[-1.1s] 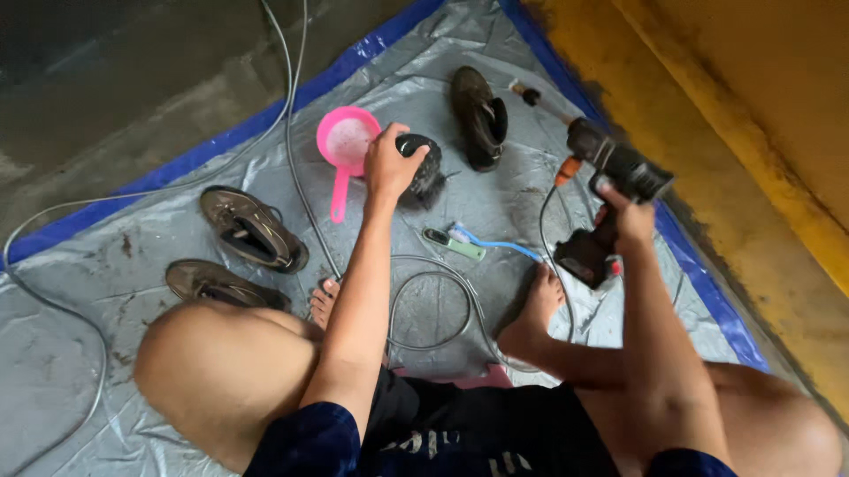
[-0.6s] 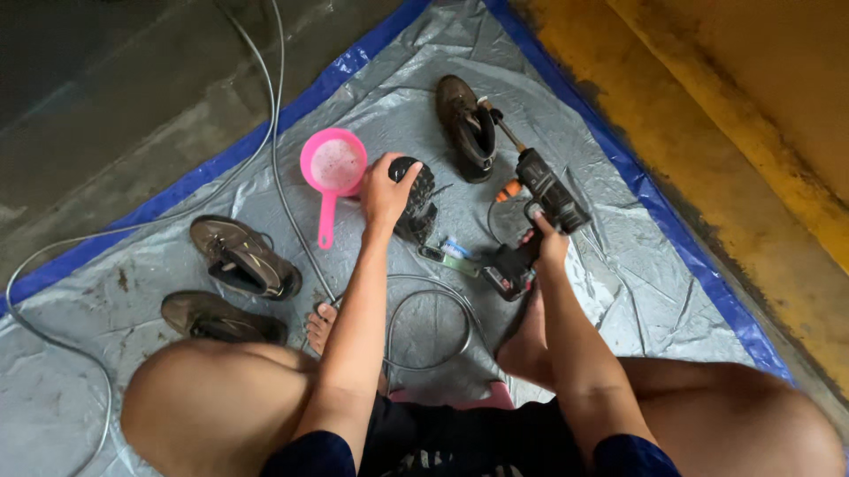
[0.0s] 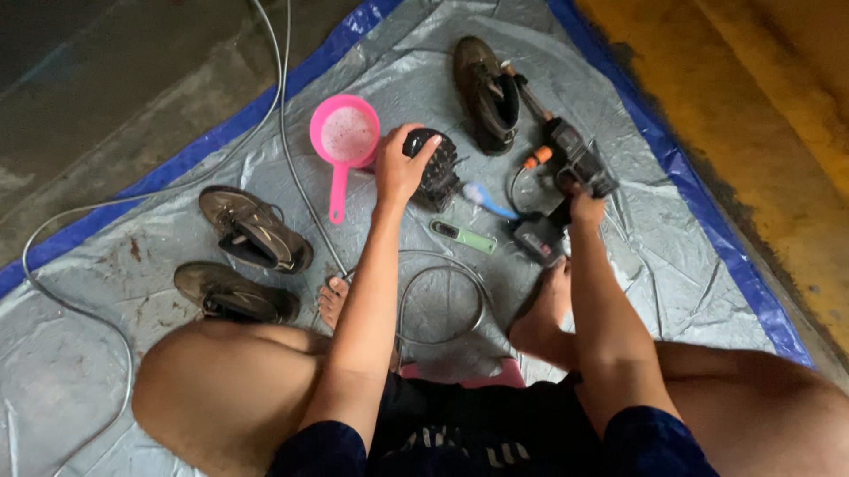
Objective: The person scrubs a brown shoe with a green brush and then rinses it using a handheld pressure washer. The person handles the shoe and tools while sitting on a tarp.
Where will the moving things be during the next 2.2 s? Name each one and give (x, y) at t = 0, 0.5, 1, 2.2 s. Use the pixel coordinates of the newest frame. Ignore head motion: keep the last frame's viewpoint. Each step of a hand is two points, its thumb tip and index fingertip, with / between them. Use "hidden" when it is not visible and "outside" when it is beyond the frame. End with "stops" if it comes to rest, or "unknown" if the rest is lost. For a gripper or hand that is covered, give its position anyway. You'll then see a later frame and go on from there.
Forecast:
brown shoe with black treaded sole: (432, 168) (430, 170) (425, 175) (449, 183)
blue brush with white bristles: (491, 205) (499, 203) (516, 174) (508, 170)
left hand: (440, 137)/(424, 126) (435, 138)/(420, 126) (430, 140)/(414, 132) (448, 208)/(407, 114)
right hand: (575, 179)/(583, 191) (507, 217)/(508, 203) (515, 168)/(518, 170) (476, 139)/(486, 145)

